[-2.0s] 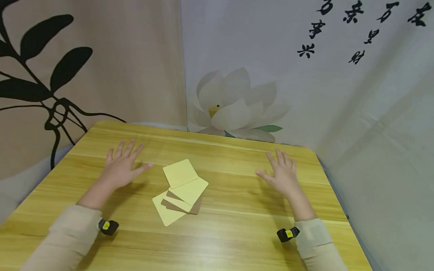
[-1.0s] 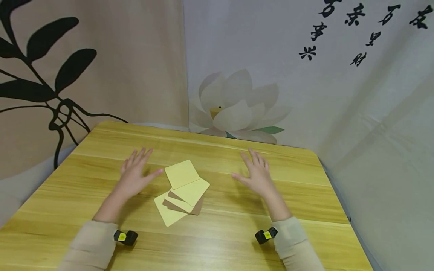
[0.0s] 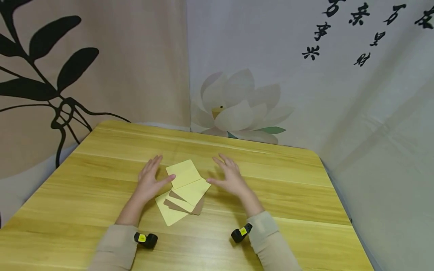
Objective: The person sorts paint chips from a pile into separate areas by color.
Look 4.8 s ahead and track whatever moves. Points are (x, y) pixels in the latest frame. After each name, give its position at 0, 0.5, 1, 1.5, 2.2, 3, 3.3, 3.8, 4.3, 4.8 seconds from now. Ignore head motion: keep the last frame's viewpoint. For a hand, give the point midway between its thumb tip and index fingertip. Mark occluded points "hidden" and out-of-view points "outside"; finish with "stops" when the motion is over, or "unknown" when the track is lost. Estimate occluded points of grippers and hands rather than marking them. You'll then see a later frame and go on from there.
yellow square paint chip: (183, 173) (183, 173) (183, 173) (184, 173) (184, 174) (184, 174) (184, 175) (184, 177) (186, 179) (196, 181)
left hand: (164, 165) (167, 169) (170, 173) (171, 175) (172, 177) (173, 178) (172, 177) (173, 180) (176, 182) (185, 182)
right hand: (206, 168) (197, 170) unknown

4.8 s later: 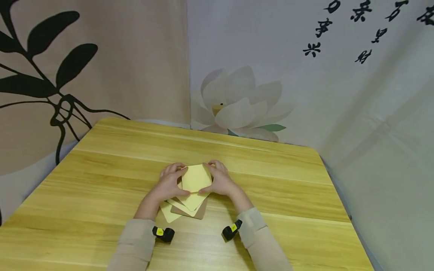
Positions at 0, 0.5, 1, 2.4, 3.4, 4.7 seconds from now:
yellow square paint chip: (196, 178) (216, 179) (231, 178) (239, 180) stops
left hand: (185, 180) (204, 179) (220, 177) (229, 179) (209, 181) (182, 189)
right hand: (197, 177) (216, 178) (231, 177) (239, 179) (225, 182) (194, 195)

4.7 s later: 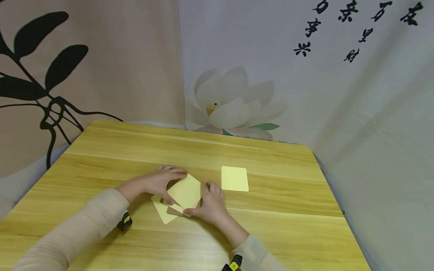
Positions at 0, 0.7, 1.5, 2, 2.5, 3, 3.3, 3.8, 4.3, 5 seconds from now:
yellow square paint chip: (185, 191) (186, 193) (186, 191) (200, 189) (218, 186) (231, 182) (233, 180) stops
left hand: (177, 189) (180, 189) (180, 188) (192, 187) (210, 185) (222, 181) (224, 179) (226, 178) (226, 178) (216, 180)
right hand: (190, 195) (189, 195) (191, 194) (205, 191) (222, 187) (234, 182) (236, 180) (237, 178) (237, 179) (229, 180)

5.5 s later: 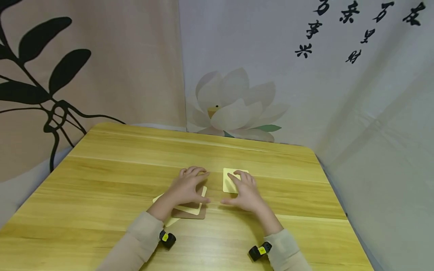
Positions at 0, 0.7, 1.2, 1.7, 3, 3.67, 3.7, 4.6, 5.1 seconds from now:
brown square paint chip: (191, 204) (191, 204) (183, 197) (183, 198) (194, 202) (211, 208) (212, 208) (231, 214) (234, 215)
left hand: (206, 187) (186, 190) (177, 190) (176, 192) (186, 196) (204, 203) (205, 203) (224, 210) (225, 211)
right hand: (221, 187) (202, 192) (193, 195) (192, 195) (203, 197) (221, 204) (222, 204) (240, 210) (241, 211)

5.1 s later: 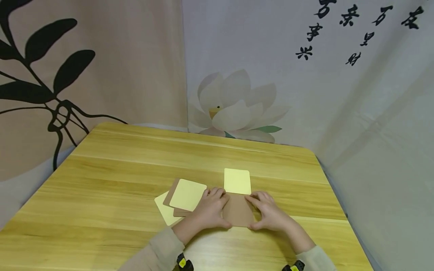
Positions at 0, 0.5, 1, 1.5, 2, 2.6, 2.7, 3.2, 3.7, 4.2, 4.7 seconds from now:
left hand: (226, 211) (225, 210) (214, 204) (200, 202) (188, 199) (180, 196) stops
right hand: (242, 210) (242, 210) (235, 205) (220, 202) (206, 200) (196, 199) (195, 199) (193, 199) stops

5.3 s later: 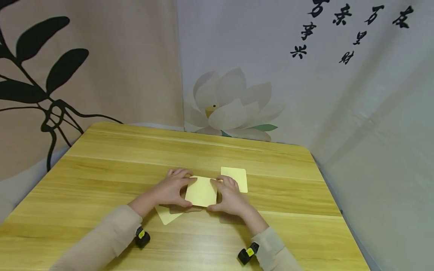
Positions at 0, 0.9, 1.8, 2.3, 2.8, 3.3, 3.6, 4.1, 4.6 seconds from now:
yellow square paint chip: (201, 191) (227, 185) (234, 179) stops
left hand: (191, 191) (217, 185) (224, 179) (223, 179) (221, 178) (217, 181) (211, 182) (198, 186) (187, 192)
right hand: (205, 193) (230, 187) (235, 180) (236, 179) (235, 179) (230, 183) (224, 188) (210, 193) (199, 195)

